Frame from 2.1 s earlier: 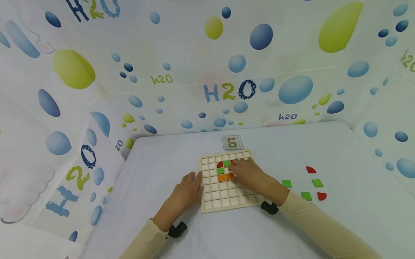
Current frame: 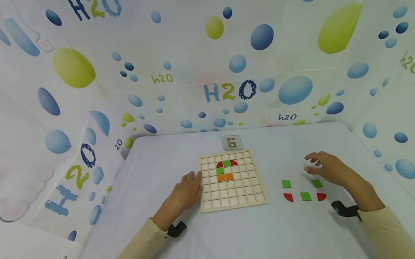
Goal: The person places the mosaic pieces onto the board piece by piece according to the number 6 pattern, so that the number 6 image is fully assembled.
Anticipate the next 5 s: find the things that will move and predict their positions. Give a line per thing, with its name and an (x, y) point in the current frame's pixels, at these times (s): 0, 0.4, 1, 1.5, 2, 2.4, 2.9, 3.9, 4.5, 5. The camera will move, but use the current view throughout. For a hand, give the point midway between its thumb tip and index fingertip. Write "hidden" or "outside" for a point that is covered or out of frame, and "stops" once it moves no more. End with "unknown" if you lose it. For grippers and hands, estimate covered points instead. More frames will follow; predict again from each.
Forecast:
red quarter-circle mosaic piece: (310, 172) (310, 172) (310, 170) (310, 170) (310, 170) (310, 169) (304, 165) (263, 167) (250, 171) (242, 173)
right hand: (300, 166) (304, 170) (306, 172) (305, 172) (306, 172) (305, 172) (299, 169) (259, 169) (245, 174) (237, 175)

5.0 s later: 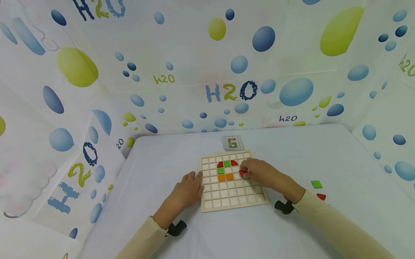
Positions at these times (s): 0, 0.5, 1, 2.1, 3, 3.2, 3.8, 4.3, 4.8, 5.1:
right hand: (237, 175) (234, 177) (233, 177) (230, 178) (239, 171) (249, 166) (274, 163) (294, 168) (309, 177) (313, 181)

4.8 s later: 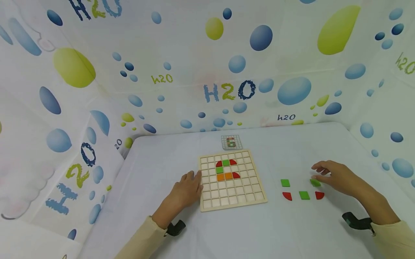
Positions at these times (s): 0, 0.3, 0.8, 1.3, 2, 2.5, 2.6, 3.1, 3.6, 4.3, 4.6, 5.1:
green square mosaic piece: (315, 183) (315, 183) (315, 183) (316, 182) (315, 181) (313, 179) (311, 178) (296, 173) (279, 170) (259, 175) (252, 177) (242, 181)
right hand: (308, 175) (312, 180) (312, 183) (311, 184) (311, 184) (308, 181) (306, 181) (290, 175) (275, 172) (254, 177) (247, 179) (237, 183)

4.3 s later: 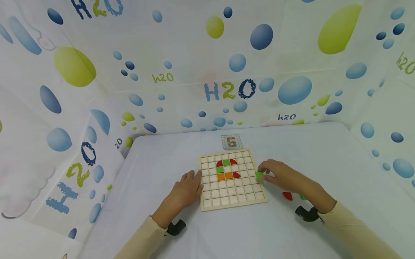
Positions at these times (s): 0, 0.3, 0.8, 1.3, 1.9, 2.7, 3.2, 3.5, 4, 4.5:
green square mosaic piece: (259, 175) (253, 177) (243, 181) (241, 181) stops
right hand: (255, 177) (247, 179) (238, 183) (236, 183) (234, 183) (233, 183) (232, 183) (232, 183) (236, 180) (256, 172)

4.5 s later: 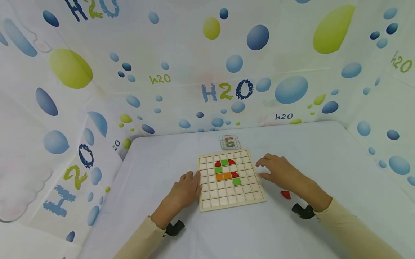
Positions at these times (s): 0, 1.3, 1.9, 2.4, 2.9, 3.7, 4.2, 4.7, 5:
red quarter-circle mosaic piece: (317, 193) (317, 193) (317, 193) (318, 193) (318, 193) (318, 193) (318, 194) (315, 192) (311, 187)
right hand: (253, 172) (304, 183) (312, 192) (313, 195) (314, 195) (313, 196) (312, 197) (309, 195) (305, 191)

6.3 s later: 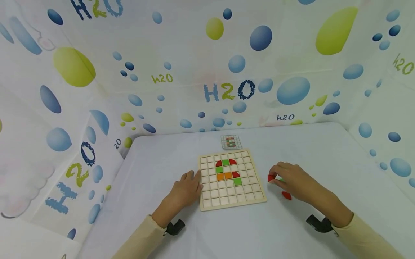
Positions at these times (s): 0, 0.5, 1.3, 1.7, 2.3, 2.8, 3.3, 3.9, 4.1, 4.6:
red quarter-circle mosaic piece: (271, 178) (257, 183) (243, 189) (241, 190) stops
right hand: (265, 182) (252, 186) (238, 192) (236, 191) (234, 191) (233, 191) (233, 191) (235, 188) (241, 185) (258, 178)

